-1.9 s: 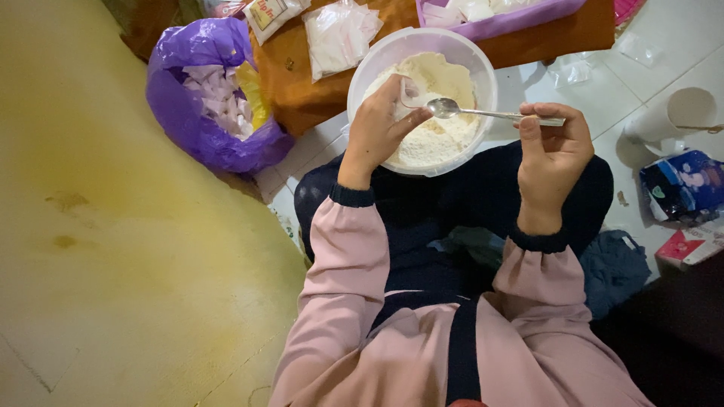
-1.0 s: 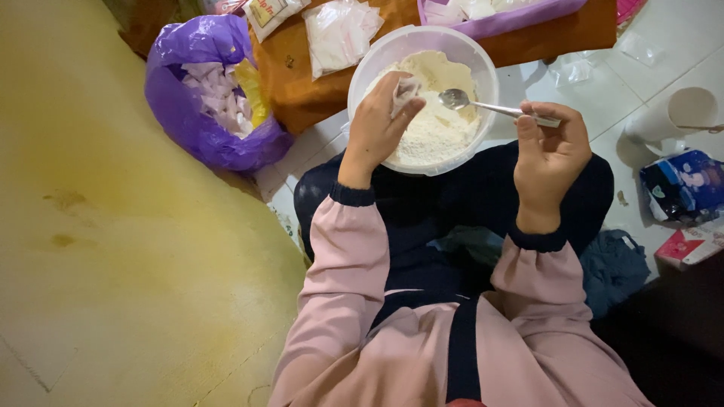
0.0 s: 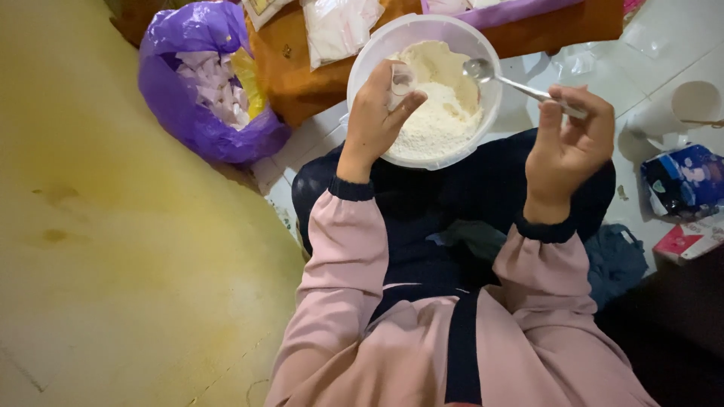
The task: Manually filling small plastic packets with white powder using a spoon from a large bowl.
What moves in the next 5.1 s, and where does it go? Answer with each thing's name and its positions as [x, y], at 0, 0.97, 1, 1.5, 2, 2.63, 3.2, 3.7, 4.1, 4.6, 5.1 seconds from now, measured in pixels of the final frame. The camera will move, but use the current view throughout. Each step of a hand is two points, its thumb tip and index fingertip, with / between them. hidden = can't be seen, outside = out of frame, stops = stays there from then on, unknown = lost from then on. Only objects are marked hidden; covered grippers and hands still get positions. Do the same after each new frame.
metal spoon: [516, 86] [508, 89] [510, 88] [523, 78] [456, 111] [495, 91] [490, 95] [530, 75] [486, 99] [519, 78] [485, 89]
small clear plastic packet: [399, 84] [404, 84] [404, 83] [414, 90] [414, 93] [396, 82] [398, 83] [415, 91] [416, 93] [409, 85] [408, 87]
left hand: [422, 93]/[410, 81] [428, 95]/[411, 85] [428, 95]/[411, 86] [437, 99]/[411, 79] [435, 101]/[411, 85] [420, 91]/[396, 67] [422, 101]/[405, 71] [438, 104]/[414, 87] [441, 107]/[413, 89] [425, 89]/[413, 86] [422, 91]/[413, 99]
right hand: [550, 99]/[563, 93] [542, 81]/[550, 81] [547, 79]/[556, 80] [576, 72]/[588, 72] [489, 128]/[487, 135] [517, 87]/[526, 87] [505, 89]/[513, 87] [587, 77]/[602, 69] [523, 106]/[535, 95] [578, 101]/[588, 98] [507, 80]/[505, 78]

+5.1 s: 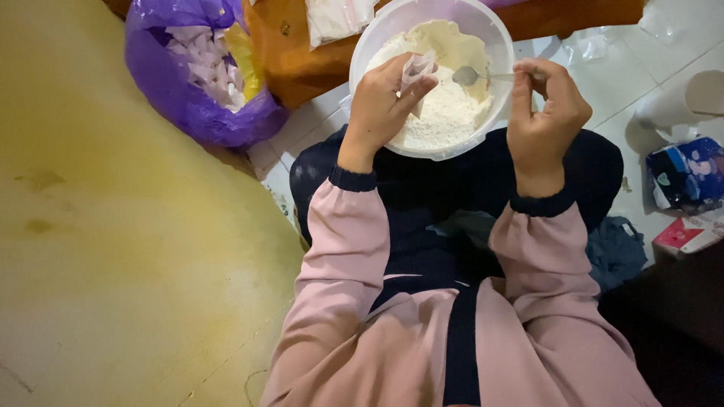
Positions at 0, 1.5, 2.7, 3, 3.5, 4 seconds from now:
metal spoon: [498, 77] [519, 75] [506, 77] [499, 89] [486, 97] [482, 103]
small clear plastic packet: [416, 72] [427, 84] [409, 75] stops
left hand: [432, 78]/[420, 86] [451, 99]/[425, 75] [435, 93]/[415, 75] stops
right hand: [522, 67]/[520, 65] [580, 78]/[595, 62] [544, 75]/[550, 72] [523, 79]/[532, 77] [494, 97]/[522, 82] [489, 108]/[501, 99]

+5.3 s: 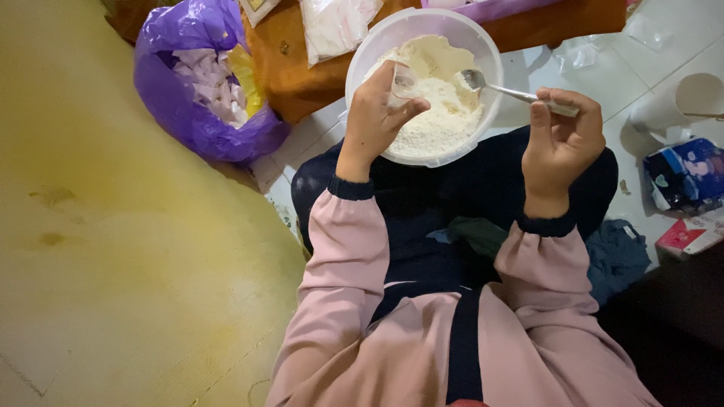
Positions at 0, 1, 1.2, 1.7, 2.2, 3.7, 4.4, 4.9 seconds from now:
metal spoon: [514, 93] [482, 95] [458, 105] [499, 86] [495, 97] [482, 110] [502, 106] [522, 92]
small clear plastic packet: [402, 86] [416, 90] [414, 88] [405, 83] stops
left hand: [427, 101]/[408, 88] [442, 104]/[414, 83] [438, 101]/[410, 84] [419, 85]/[414, 71] [424, 91]/[414, 78] [423, 92]/[412, 84] [429, 98]/[403, 97] [431, 98]/[414, 87]
right hand: [537, 101]/[553, 96] [514, 100]/[527, 91] [491, 126]/[496, 127] [534, 100]/[540, 97] [524, 101]/[521, 101] [508, 112]/[510, 108] [539, 109]/[537, 107] [567, 94]/[570, 90]

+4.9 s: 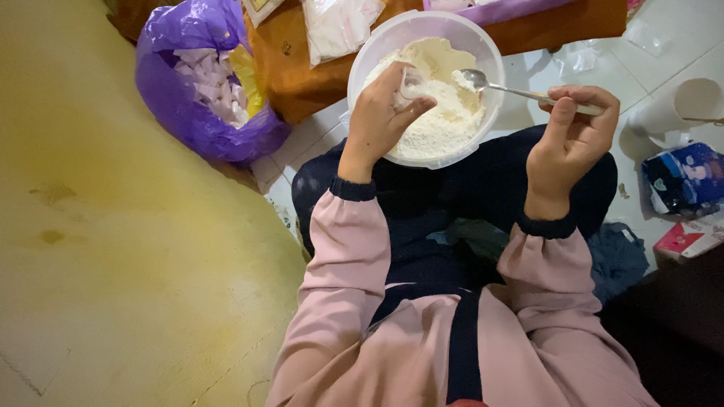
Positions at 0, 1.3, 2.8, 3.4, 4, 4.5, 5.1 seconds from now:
metal spoon: [524, 94] [455, 107] [504, 101] [507, 100] stops
left hand: [434, 99]/[416, 87] [441, 104]/[413, 81] [426, 89]/[406, 61] stops
right hand: [569, 96]/[572, 92] [487, 126]/[487, 125] [531, 102]/[549, 96] [535, 102]/[549, 97] [539, 101]/[553, 94] [536, 101]/[549, 95] [533, 102]/[544, 94]

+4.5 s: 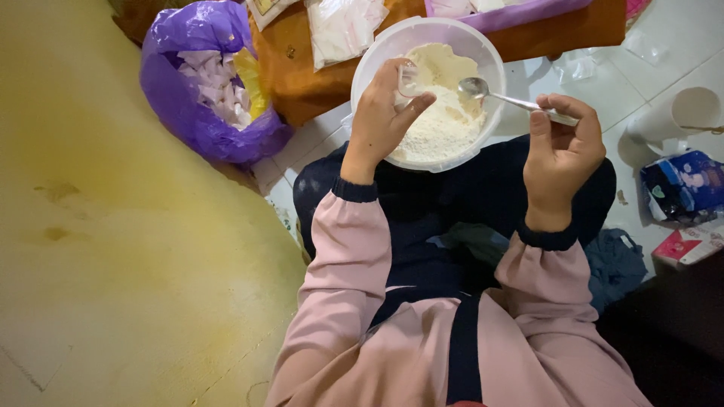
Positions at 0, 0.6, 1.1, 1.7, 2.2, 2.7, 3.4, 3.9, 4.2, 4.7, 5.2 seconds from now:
metal spoon: [514, 101] [512, 101] [510, 101] [507, 101] [503, 102] [493, 105] [485, 113] [511, 102] [520, 97] [524, 92] [487, 102]
right hand: [538, 106]/[551, 100] [536, 107]/[546, 100] [528, 107]/[536, 99] [525, 107]/[534, 100] [521, 106]/[528, 100] [507, 108]/[513, 101] [504, 112]/[509, 106] [539, 103]/[550, 97] [552, 100]/[564, 96] [554, 93]/[563, 87] [500, 97]/[500, 90]

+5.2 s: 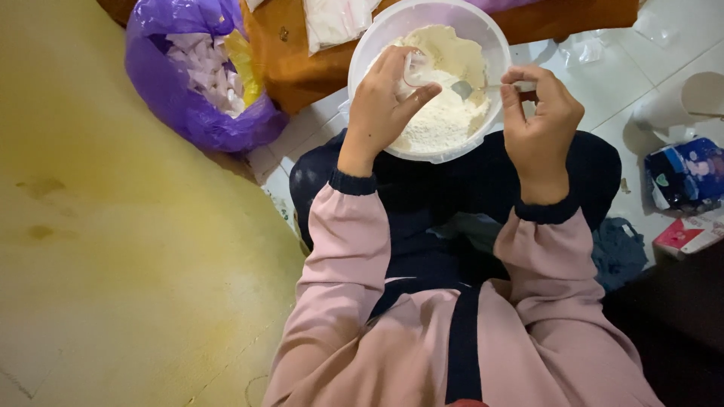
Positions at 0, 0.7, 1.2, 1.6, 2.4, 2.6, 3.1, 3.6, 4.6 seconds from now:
metal spoon: [492, 87] [532, 71] [497, 78] [472, 89] [461, 69] [466, 71] [466, 68] [467, 70] [501, 73]
left hand: [438, 86]/[416, 55] [440, 87]/[420, 55] [446, 92]/[421, 72] [442, 86]/[418, 76] [441, 89]/[421, 66] [442, 89]/[417, 58] [443, 88]/[418, 58] [441, 87]/[417, 62] [431, 89]/[416, 64]
right hand: [506, 81]/[507, 74] [581, 61]/[592, 53] [530, 72]/[539, 65] [510, 112]/[512, 107] [482, 74]/[479, 69] [489, 70]/[484, 69] [492, 69]/[487, 65] [491, 70]/[487, 66] [532, 72]/[541, 70]

